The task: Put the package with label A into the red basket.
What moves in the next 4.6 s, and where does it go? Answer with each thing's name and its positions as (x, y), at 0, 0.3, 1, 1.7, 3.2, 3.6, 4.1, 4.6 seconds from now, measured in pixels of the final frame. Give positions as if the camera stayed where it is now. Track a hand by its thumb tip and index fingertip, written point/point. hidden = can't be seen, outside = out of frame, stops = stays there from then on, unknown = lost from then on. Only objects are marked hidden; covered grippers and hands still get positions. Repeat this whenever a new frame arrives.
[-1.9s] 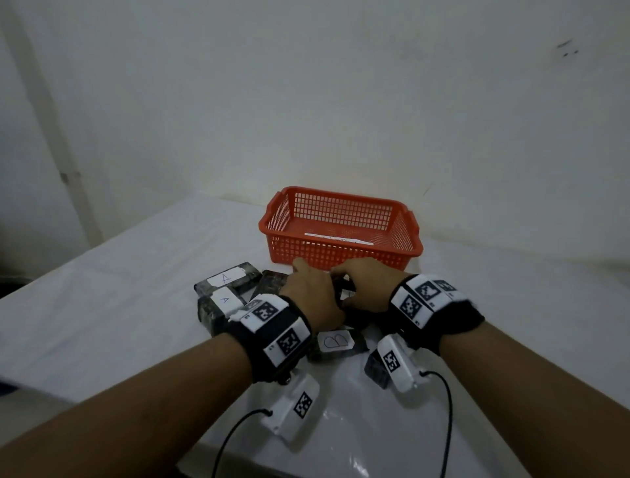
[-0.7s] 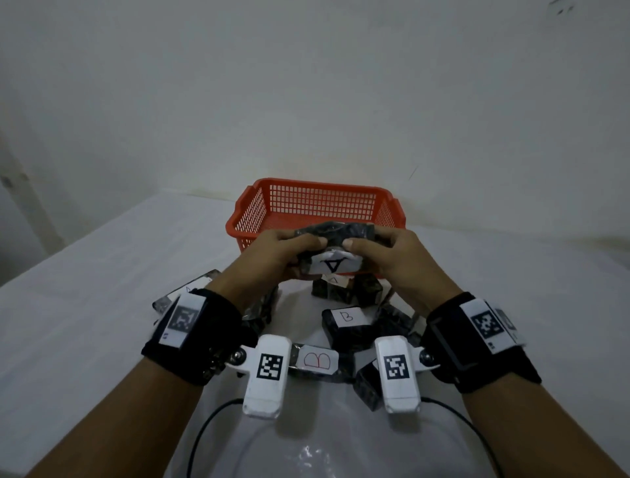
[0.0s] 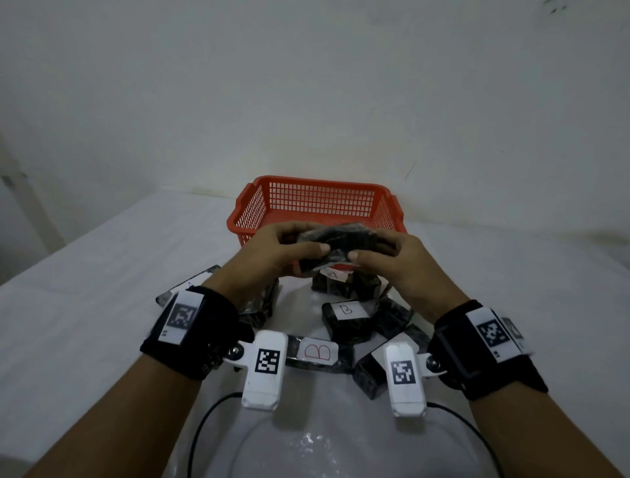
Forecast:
black wrapped package with bold A label: (338, 245) (341, 247) (346, 264) (344, 272) (349, 275) (353, 282) (346, 288) (352, 276)
left hand: (324, 249)/(327, 232) (332, 263)/(332, 230) (334, 258)/(338, 246) (327, 276)/(334, 251) (335, 286)/(334, 259) (351, 279)/(340, 252) (336, 282)/(338, 262) (336, 292)/(329, 266)
right hand: (349, 255)/(352, 235) (349, 256)/(355, 225) (361, 263)/(360, 246) (350, 279)/(354, 253) (362, 282)/(369, 250) (365, 273)/(365, 261) (359, 281)/(358, 267) (386, 252)/(371, 252)

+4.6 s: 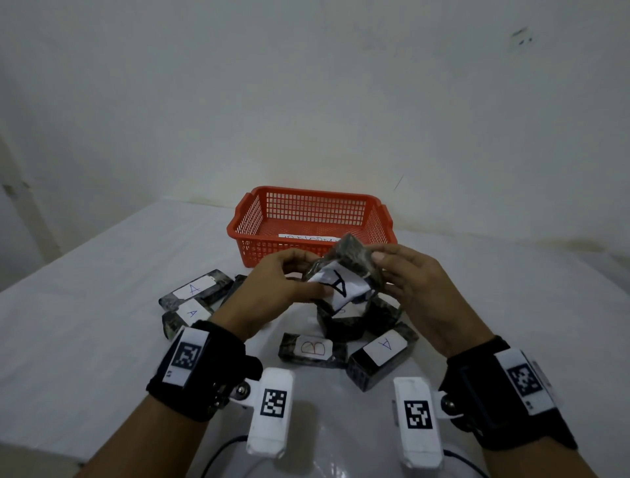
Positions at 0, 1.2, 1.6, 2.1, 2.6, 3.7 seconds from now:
black wrapped package with bold A label: (345, 275) (343, 287) (343, 287) (350, 283) (348, 276) (341, 253)
left hand: (330, 290)/(324, 267) (345, 304)/(336, 262) (349, 278)/(335, 242) (337, 294)/(335, 252) (346, 289)/(336, 251) (314, 231)/(314, 241)
right hand: (375, 253)/(362, 254) (348, 300)/(355, 264) (352, 282)/(357, 257) (357, 269)/(343, 277) (355, 286)/(353, 262) (365, 247)/(355, 245)

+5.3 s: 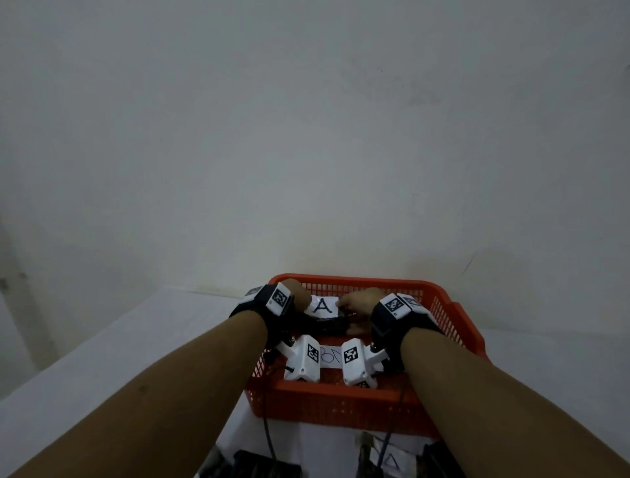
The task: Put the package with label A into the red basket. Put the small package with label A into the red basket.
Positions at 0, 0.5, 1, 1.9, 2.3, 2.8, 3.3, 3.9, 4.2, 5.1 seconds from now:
small camouflage package with A label: (387, 459) (387, 459) (387, 459) (387, 459) (392, 462) (408, 415) (415, 403) (412, 425) (406, 439) (403, 446)
right hand: (336, 307)/(341, 312) (339, 303)/(341, 306) (360, 264)/(376, 246) outside/(410, 432) outside (426, 450)/(422, 425) (447, 402)/(434, 397) (437, 450)/(431, 420) (439, 452)/(420, 429) (434, 477)/(426, 435)

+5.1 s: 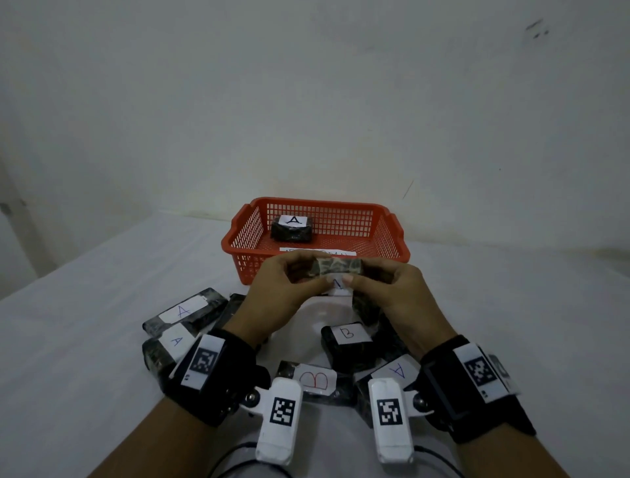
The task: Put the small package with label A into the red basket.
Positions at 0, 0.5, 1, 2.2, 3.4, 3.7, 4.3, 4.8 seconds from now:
left hand: (330, 278)/(328, 257) (327, 270)/(332, 257) (327, 279)/(328, 250) (323, 281)/(328, 249) (334, 284)/(329, 245) (342, 295)/(338, 245) (338, 284)/(336, 247) (328, 270)/(337, 259)
right hand: (347, 275)/(348, 261) (348, 274)/(349, 260) (350, 264)/(343, 263) (364, 255)/(351, 247) (340, 292)/(340, 256) (350, 275)/(348, 260) (352, 266)/(341, 263) (351, 271)/(344, 260)

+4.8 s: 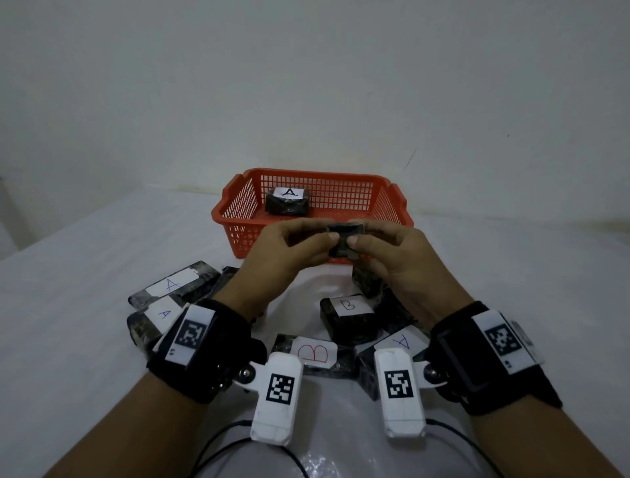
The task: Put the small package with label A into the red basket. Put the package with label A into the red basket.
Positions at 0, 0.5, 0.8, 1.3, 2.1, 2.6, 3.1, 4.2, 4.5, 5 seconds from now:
small camouflage package with A label: (345, 240) (335, 227) (328, 226) (283, 200) (267, 224) (268, 222) (266, 221) (272, 216) stops
left hand: (328, 236)/(337, 225) (308, 211)/(329, 219) (284, 197)/(295, 205) (249, 176)/(236, 189) (241, 197)/(245, 203) (241, 198)/(245, 205) (240, 193)/(243, 203) (241, 194)/(242, 203) (239, 176)/(231, 196) (221, 237)/(225, 229)
right hand: (352, 238)/(345, 227) (354, 232)/(349, 222) (346, 225)/(338, 224) (295, 197)/(301, 196) (275, 223)/(284, 223) (274, 219)/(285, 216) (276, 225)/(281, 218) (287, 214)/(288, 198) (282, 189)/(286, 169) (243, 293)/(242, 247)

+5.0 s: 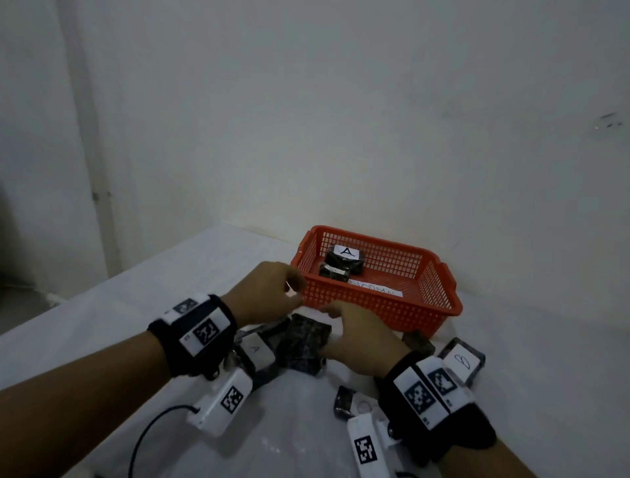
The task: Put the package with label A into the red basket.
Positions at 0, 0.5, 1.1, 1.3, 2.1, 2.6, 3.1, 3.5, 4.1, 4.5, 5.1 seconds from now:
flat black plastic-wrapped package: (304, 344) (318, 344) (348, 309) (354, 305) (383, 300) (383, 311) (380, 316) (382, 309) (389, 315) (384, 310) (390, 302)
left hand: (307, 294)/(307, 286) (330, 372)/(309, 355) (342, 315)/(344, 317) (346, 304)/(354, 306) (379, 297)/(380, 305) (374, 310)/(381, 305) (381, 318)/(381, 300) (381, 334)/(376, 285) (376, 310)/(382, 298) (373, 306)/(377, 293) (373, 306)/(377, 288)
right hand: (318, 345)/(319, 304) (331, 368)/(323, 339) (354, 315)/(350, 304) (365, 310)/(360, 304) (409, 295)/(398, 295) (401, 316)/(399, 303) (399, 324)/(400, 300) (408, 305)/(397, 304) (402, 312)/(401, 298) (397, 318)/(396, 303) (400, 320)/(406, 294)

